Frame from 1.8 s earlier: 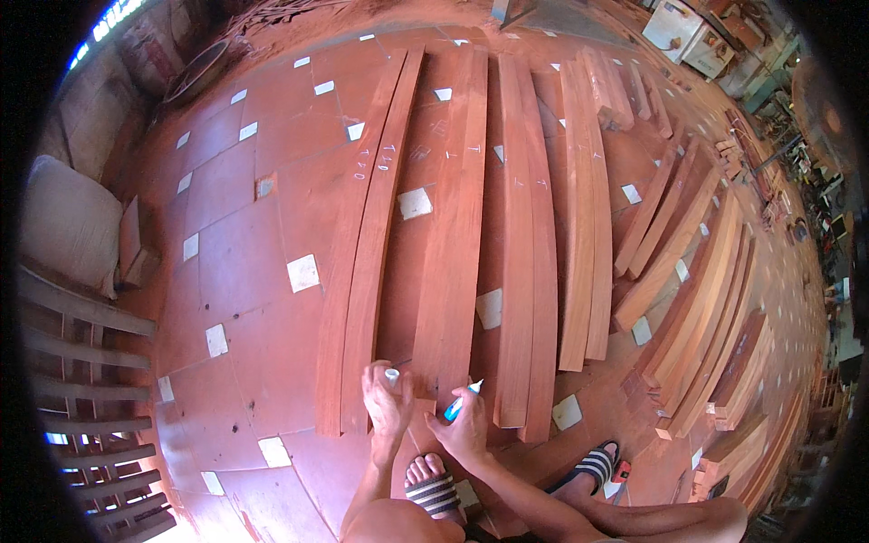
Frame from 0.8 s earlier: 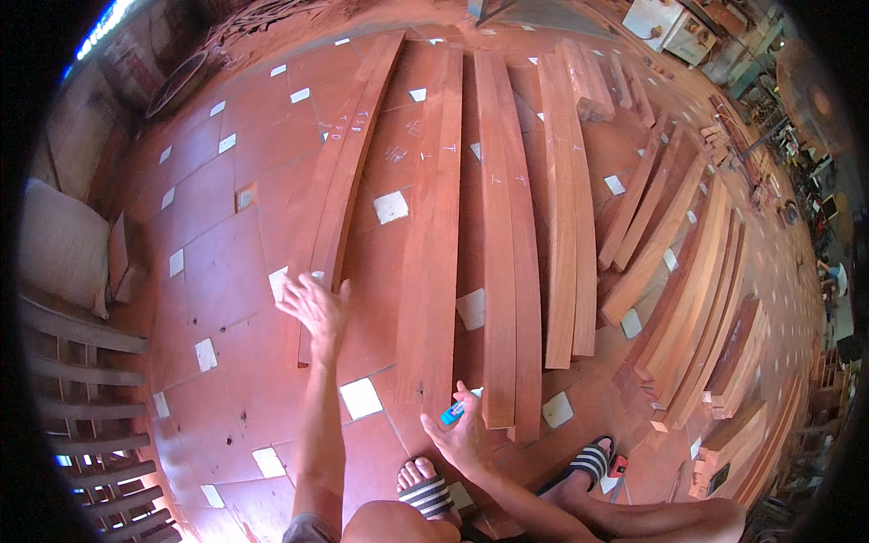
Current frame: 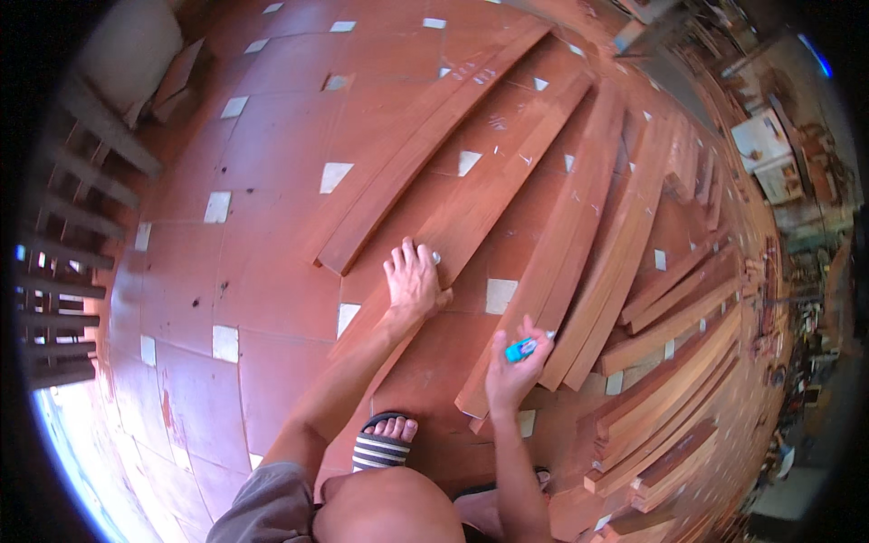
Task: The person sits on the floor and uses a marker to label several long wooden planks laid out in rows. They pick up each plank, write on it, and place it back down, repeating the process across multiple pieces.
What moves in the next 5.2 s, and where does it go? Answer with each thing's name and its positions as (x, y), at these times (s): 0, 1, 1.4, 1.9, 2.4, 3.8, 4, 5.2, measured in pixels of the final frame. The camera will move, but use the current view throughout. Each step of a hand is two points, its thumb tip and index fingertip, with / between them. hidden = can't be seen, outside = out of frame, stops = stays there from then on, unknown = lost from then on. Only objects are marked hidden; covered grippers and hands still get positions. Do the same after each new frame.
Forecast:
blue correction pen marker: (524, 349) (429, 319) (439, 322) (445, 328) (456, 325) (500, 246) (520, 255) (491, 216)
small white pen cap: (436, 257) (277, 443) (279, 450) (284, 465) (289, 468) (296, 465) (293, 465) (235, 472)
long wooden plank marked T: (482, 224) (376, 312) (441, 260) (450, 255) (449, 259) (439, 284) (425, 290) (423, 252)
long wooden plank marked T: (464, 206) (373, 292) (420, 240) (416, 229) (402, 258) stops
left hand: (442, 291)/(421, 252) (308, 451)/(274, 434) (297, 451)/(277, 443) (303, 472)/(283, 461) (320, 487)/(300, 478) (317, 477)/(306, 472) (314, 471)/(303, 475) (268, 475)/(236, 463)
right hand: (500, 333)/(524, 329) (414, 339)/(411, 304) (411, 325)/(438, 301) (417, 320)/(447, 306) (444, 310)/(459, 302) (482, 235)/(485, 240) (500, 245)/(503, 245) (485, 233)/(471, 208)

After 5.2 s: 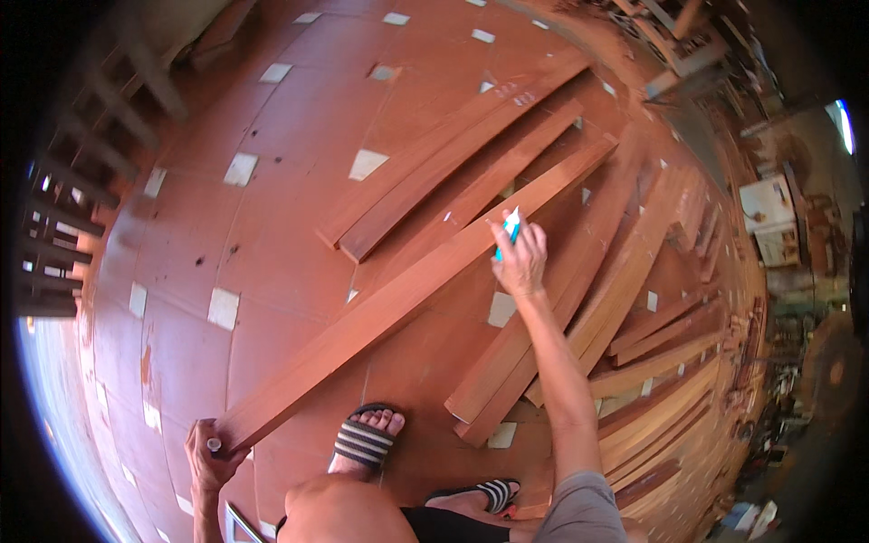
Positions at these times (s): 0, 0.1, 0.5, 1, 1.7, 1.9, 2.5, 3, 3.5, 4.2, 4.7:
blue correction pen marker: (509, 232) (513, 243) (546, 280) (538, 242) (483, 309) (490, 288) (522, 283) (529, 258) (533, 278) (519, 322) (439, 346)
small white pen cap: (213, 444) (200, 429) (184, 296) (208, 218) (273, 179) (265, 179) (260, 195) (259, 225) hidden hidden hidden
long wooden plank marked T: (455, 255) (459, 262) (474, 280) (445, 253) (472, 241) (476, 239) (474, 252) (438, 259) (417, 266) (394, 296) (443, 322)
left hand: (247, 451)/(216, 435) (231, 434)/(202, 418) (209, 313)/(196, 277) (229, 243)/(215, 194) (271, 216)/(267, 181) (263, 213)/(268, 175) (269, 239)/(259, 203) (270, 249)/(266, 211) (190, 201)/(202, 215) (171, 254)/(190, 252) (171, 267)/(187, 253)
right hand: (500, 247)/(492, 221) (501, 260)/(498, 234) (525, 293)/(533, 271) (518, 280)/(525, 246) (456, 315)/(471, 295) (465, 296)/(480, 277) (491, 292)/(513, 269) (509, 284)/(517, 254) (512, 296)/(521, 269) (499, 326)/(511, 307) (420, 350)/(428, 334)

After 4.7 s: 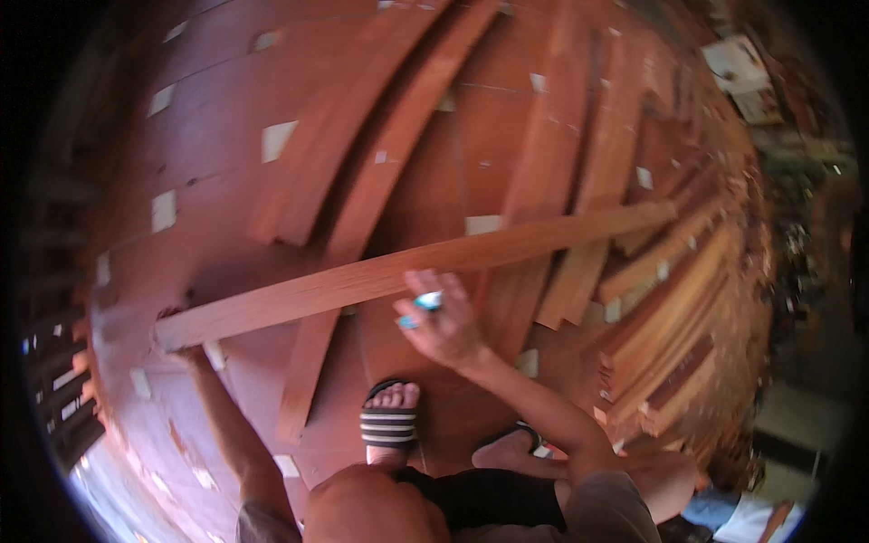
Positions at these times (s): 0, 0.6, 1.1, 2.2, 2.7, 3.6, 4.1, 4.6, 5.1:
blue correction pen marker: (421, 308) (447, 311) (529, 318) (545, 351) stops
long wooden plank marked T: (428, 263) (454, 226) (460, 178) (485, 216) (502, 212) (480, 216) stops
small metal scraper blade: hidden hidden hidden hidden (541, 215) (520, 217) (520, 215) (513, 210) (513, 205)
left hand: (150, 334)/(158, 313) (134, 295)/(144, 280) (243, 227)/(245, 211) (412, 248)/(403, 209) (450, 243)/(440, 212) stops
right hand: (405, 315)/(405, 299) (423, 332)/(427, 318) (484, 318)/(507, 301) (605, 402)/(607, 397) (544, 219)/(549, 206) (533, 221)/(531, 219) (528, 216)/(526, 218) (518, 213)/(517, 217) (520, 213)/(517, 212)

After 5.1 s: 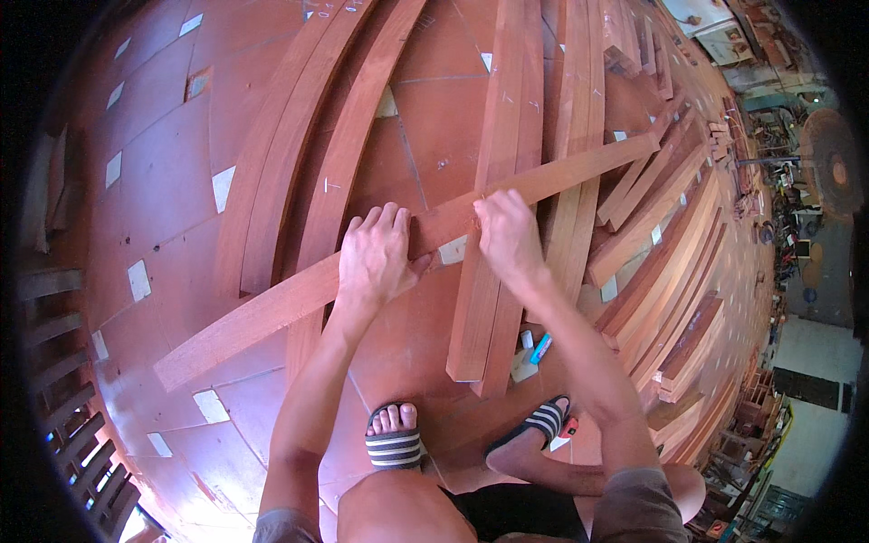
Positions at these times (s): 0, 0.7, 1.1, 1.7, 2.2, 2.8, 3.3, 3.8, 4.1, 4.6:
blue correction pen marker: (542, 348) (542, 348) (542, 348) (542, 348) (542, 345) (542, 343) (584, 252) (532, 187) (542, 193) (569, 195)
long wooden plank marked T: (441, 224) (440, 225) (442, 222) (443, 226) (460, 215) (489, 201) (447, 213) (449, 214) (449, 215) (450, 187)
small metal scraper blade: (478, 202) (485, 214) (506, 191) (476, 210) (524, 278) hidden hidden hidden hidden hidden
left hand: (421, 259)/(401, 228) (421, 259)/(402, 228) (420, 259)/(402, 229) (419, 258)/(401, 227) (425, 246)/(409, 187) (469, 271)/(478, 233) (411, 248)/(389, 219) (413, 250)/(391, 223) (413, 253)/(390, 219) (414, 224)/(384, 188)
right hand: (487, 210)/(484, 209) (497, 216)/(496, 216) (507, 206)/(506, 206) (488, 210)/(486, 210) (528, 283)/(524, 278) (533, 343)/(538, 350) (562, 237)/(561, 241) (503, 184)/(509, 189) (510, 187)/(522, 196) (536, 184)/(532, 188)

